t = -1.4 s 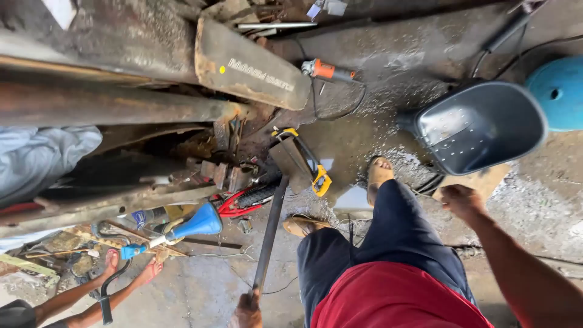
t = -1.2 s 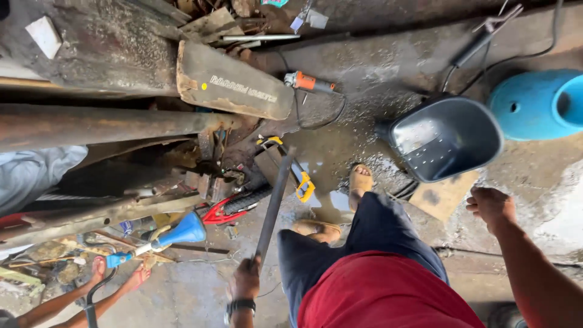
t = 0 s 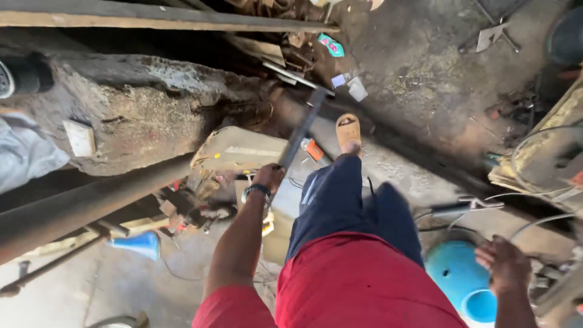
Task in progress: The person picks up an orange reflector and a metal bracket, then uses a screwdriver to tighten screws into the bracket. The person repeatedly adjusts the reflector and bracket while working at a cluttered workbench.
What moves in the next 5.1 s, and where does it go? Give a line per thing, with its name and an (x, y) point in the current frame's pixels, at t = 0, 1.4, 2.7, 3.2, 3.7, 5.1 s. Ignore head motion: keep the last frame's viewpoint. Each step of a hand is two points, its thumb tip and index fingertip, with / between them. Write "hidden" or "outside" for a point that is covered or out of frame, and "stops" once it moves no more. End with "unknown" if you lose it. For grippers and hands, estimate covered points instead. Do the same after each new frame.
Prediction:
left hand: (285, 172)/(284, 175) (228, 91)/(228, 100) outside outside outside outside
right hand: (490, 256)/(483, 250) outside/(579, 5) outside outside outside outside

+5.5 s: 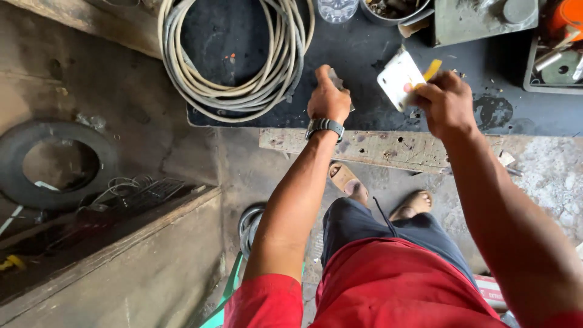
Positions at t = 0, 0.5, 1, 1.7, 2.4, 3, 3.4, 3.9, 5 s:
orange reflector light with metal mount and wires: (402, 80) (519, 119) outside outside outside outside outside outside outside
short flat metal strip: (339, 87) (344, 69) (342, 77) (439, 84) outside outside outside outside outside
left hand: (343, 90)/(328, 67) (343, 77)/(339, 71) (340, 86)/(327, 80) (438, 94)/(428, 93) outside outside outside outside outside
right hand: (414, 87)/(415, 78) (525, 127)/(532, 118) outside outside outside outside outside outside outside

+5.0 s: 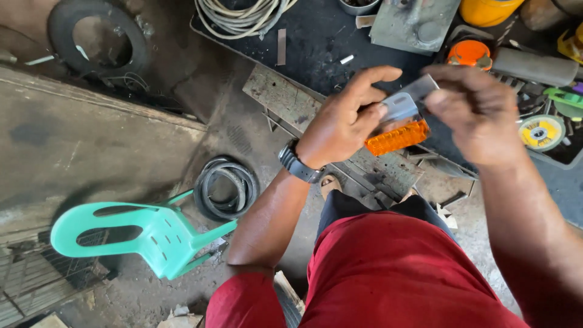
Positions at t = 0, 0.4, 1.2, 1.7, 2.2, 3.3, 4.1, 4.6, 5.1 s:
orange reflector light with metal mount and wires: (396, 126) (393, 121) (361, 127) (380, 117) (378, 107) (373, 98) (377, 93) stops
short flat metal strip: (412, 93) (417, 100) (446, 84) (409, 76) (403, 68) (391, 66) (387, 56) stops
left hand: (383, 108)/(395, 71) (389, 103)/(383, 68) (359, 136)/(360, 102) (376, 125)/(374, 97) (378, 113)/(373, 87) (372, 101)/(367, 86) (369, 90)/(367, 78) (369, 91)/(365, 83) (369, 95)/(369, 86)
right hand: (433, 94)/(431, 79) (421, 100)/(425, 100) (446, 72)/(449, 71) (400, 79)/(402, 72) (402, 68)/(402, 68) (411, 117)/(404, 101) (407, 125)/(412, 108) stops

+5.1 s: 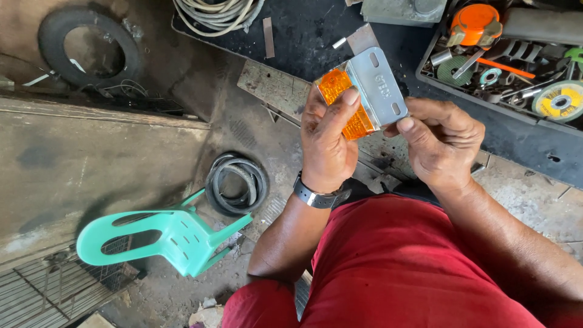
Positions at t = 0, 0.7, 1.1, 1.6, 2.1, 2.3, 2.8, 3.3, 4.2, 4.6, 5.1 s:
orange reflector light with metal mount and wires: (362, 95) (373, 101) (381, 98) (379, 101) (381, 106) (382, 107) (384, 105) (384, 106) (375, 113) (364, 108) (343, 121)
short flat metal strip: (367, 48) (389, 60) (394, 57) (388, 57) (386, 60) (386, 61) (378, 56) (379, 55) (385, 71) (376, 68) (355, 90)
left hand: (353, 99)/(353, 88) (372, 110)/(358, 71) (383, 88)/(380, 75) (378, 75)/(379, 82) (387, 80)/(379, 95) (387, 79)/(377, 99) (380, 75)/(372, 95) (381, 75)/(374, 94) (366, 109)/(370, 71) (378, 120)/(367, 103) (354, 127)/(345, 114)
right hand: (404, 123)/(406, 108) (408, 109)/(411, 106) (413, 105)/(417, 105) (406, 109)/(410, 108) (407, 113)/(411, 112) (407, 114)/(410, 111) (416, 125)/(409, 113) (414, 127)/(409, 113) (402, 123)/(400, 130) (392, 118)/(389, 124) (366, 129)/(361, 136)

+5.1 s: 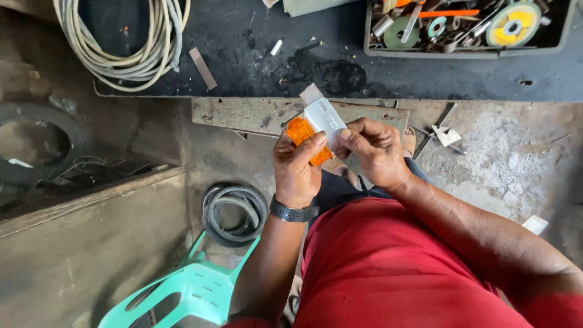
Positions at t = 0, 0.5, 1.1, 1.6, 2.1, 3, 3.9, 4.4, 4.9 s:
orange reflector light with metal mount and wires: (315, 133) (316, 122) (330, 110) (328, 113) (306, 128) (400, 129) (383, 196) (397, 183) (379, 158)
short flat metal strip: (314, 97) (316, 81) (329, 66) (328, 65) (303, 88) (393, 91) (368, 170) (380, 155) (360, 140)
left hand: (330, 137)/(315, 127) (325, 125)/(311, 115) (338, 106)/(325, 101) (343, 110)/(326, 102) (312, 130)/(298, 116) (402, 133)/(385, 120) (383, 201)/(374, 202) (398, 187)/(391, 193) (386, 178)/(387, 161)
right hand: (341, 132)/(340, 141) (361, 137)/(349, 132) (370, 134)/(365, 122) (362, 134)/(365, 114) (355, 134)/(356, 118) outside unknown

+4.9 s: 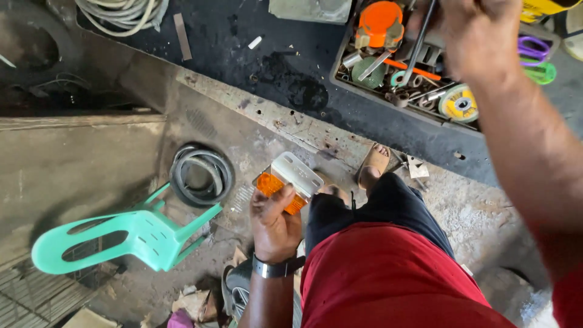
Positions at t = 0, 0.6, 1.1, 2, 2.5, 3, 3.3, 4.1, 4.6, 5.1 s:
orange reflector light with metal mount and wires: (287, 183) (217, 185) (184, 220) (252, 137) (289, 64) (303, 58) (298, 55) (300, 50) (297, 58) (282, 57)
short flat metal strip: (262, 167) (221, 144) (190, 175) (250, 106) (285, 39) (301, 39) (309, 53) stops
thin dark pencil-like tool: (420, 42) (326, 201) (287, 271) (343, 203) hidden hidden hidden (428, 129) hidden hidden
green utility knife: (537, 70) (537, 70) (537, 70) (537, 70) (537, 70) (521, 66) (533, 74) (526, 63) (406, 91) (385, 77)
left hand: (290, 201)/(289, 189) (233, 182)/(231, 166) (207, 208)/(202, 194) (260, 129)/(254, 122) (292, 51)/(282, 56) (306, 51)/(278, 49) (298, 52)/(274, 41) (415, 135)/(417, 119) (298, 52)/(270, 43) (283, 55)/(275, 41)
right hand: outside/(467, 10) (345, 197)/(332, 187) (298, 269)/(274, 276) (329, 186)/(324, 179) (454, 138)/(451, 130) (532, 79)/(546, 48) (555, 82)/(555, 78) (481, 91)/(489, 89) (387, 115)/(390, 105) (388, 81)/(394, 79)

